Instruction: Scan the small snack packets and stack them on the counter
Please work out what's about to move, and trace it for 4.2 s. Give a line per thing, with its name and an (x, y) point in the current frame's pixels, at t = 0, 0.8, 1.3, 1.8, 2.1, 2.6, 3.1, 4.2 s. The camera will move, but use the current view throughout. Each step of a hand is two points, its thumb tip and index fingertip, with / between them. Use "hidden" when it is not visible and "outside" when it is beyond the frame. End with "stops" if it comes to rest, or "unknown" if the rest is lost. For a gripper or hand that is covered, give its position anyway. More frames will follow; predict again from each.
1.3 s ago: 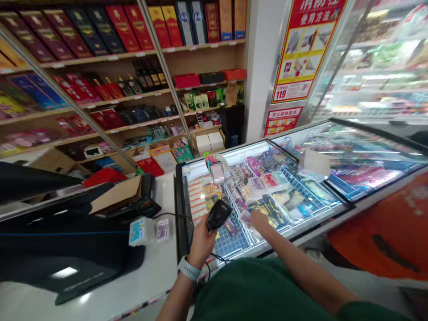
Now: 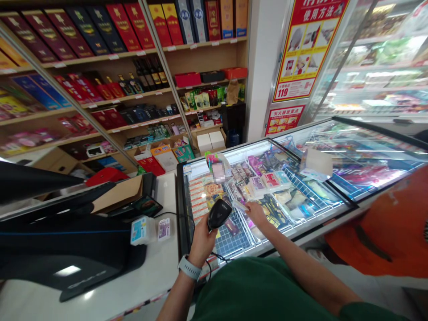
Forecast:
small clear pack with purple label: (241, 206) (240, 205) (240, 205) (242, 201) (242, 195) (241, 188) stops
right hand: (248, 211)/(246, 209) (249, 210)/(247, 209) (249, 210)/(247, 208) (250, 205)/(249, 204) (251, 199)/(249, 197) (251, 192)/(249, 191) stops

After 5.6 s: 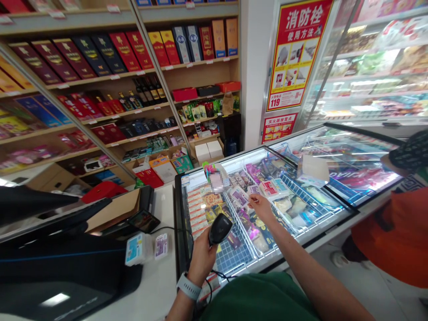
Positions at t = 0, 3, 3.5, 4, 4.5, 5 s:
black handheld barcode scanner: (219, 229) (200, 232) (221, 228) stops
small clear pack with purple label: (239, 196) hidden hidden (247, 200) (246, 199) (250, 196)
left hand: (213, 242)/(218, 226) (198, 244)/(195, 231) (217, 241)/(217, 226) stops

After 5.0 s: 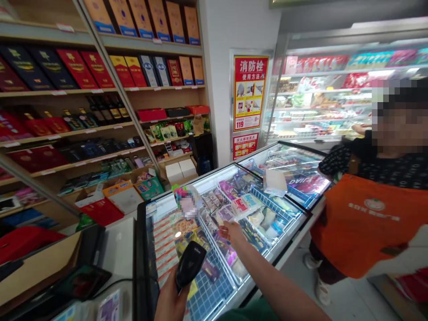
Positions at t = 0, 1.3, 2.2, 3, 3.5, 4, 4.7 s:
small clear pack with purple label: (224, 217) (218, 226) (219, 219) (217, 219) (217, 215) stops
right hand: (226, 220)/(227, 222) (222, 229)/(223, 220) (225, 227)/(226, 225) (225, 223)/(226, 219) (226, 220)/(227, 217) stops

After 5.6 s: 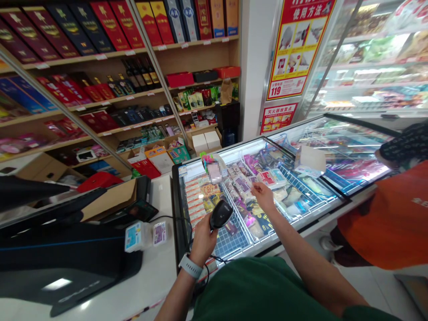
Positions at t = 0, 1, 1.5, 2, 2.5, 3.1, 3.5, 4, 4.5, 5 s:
small clear pack with purple label: (242, 184) (242, 184) (241, 184) (241, 185) (241, 185) (240, 185) (240, 186) (240, 186) (237, 185) (233, 188)
right hand: (252, 187)/(252, 185) (251, 187)/(251, 185) (251, 188)/(251, 186) (251, 188)/(251, 186) (251, 188)/(251, 186) (250, 189)/(251, 186) (250, 189)/(250, 186) (249, 189)/(249, 187) (246, 191)/(247, 189) (242, 194)/(243, 192)

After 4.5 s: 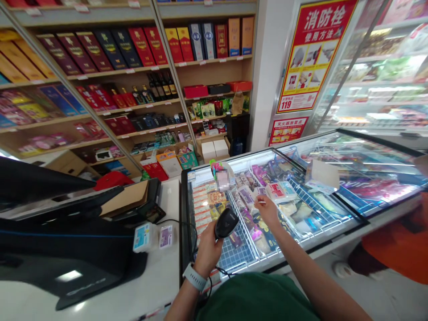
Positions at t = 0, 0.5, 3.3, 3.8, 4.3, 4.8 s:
black handheld barcode scanner: (226, 223) (225, 225) (219, 227) (235, 229) (232, 223) (236, 228)
small clear pack with purple label: (246, 195) (242, 198) hidden hidden hidden (258, 200)
left hand: (220, 237)/(224, 222) (219, 239)/(221, 223) (216, 239)/(216, 224) (231, 241)/(229, 226) (231, 232)/(229, 221) (231, 241)/(232, 224)

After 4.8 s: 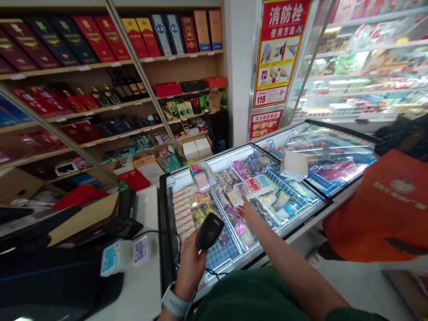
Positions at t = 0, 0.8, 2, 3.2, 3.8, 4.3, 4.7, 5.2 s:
left hand: (204, 245)/(205, 228) (203, 244)/(205, 228) (202, 249)/(204, 232) (196, 250)/(197, 229) (196, 247)/(196, 227) (196, 247)/(196, 228) stops
right hand: (243, 195)/(243, 202) (239, 198)/(241, 200) (248, 204)/(246, 204) (243, 210)/(245, 207) (248, 203)/(249, 199) (245, 202)/(248, 198) stops

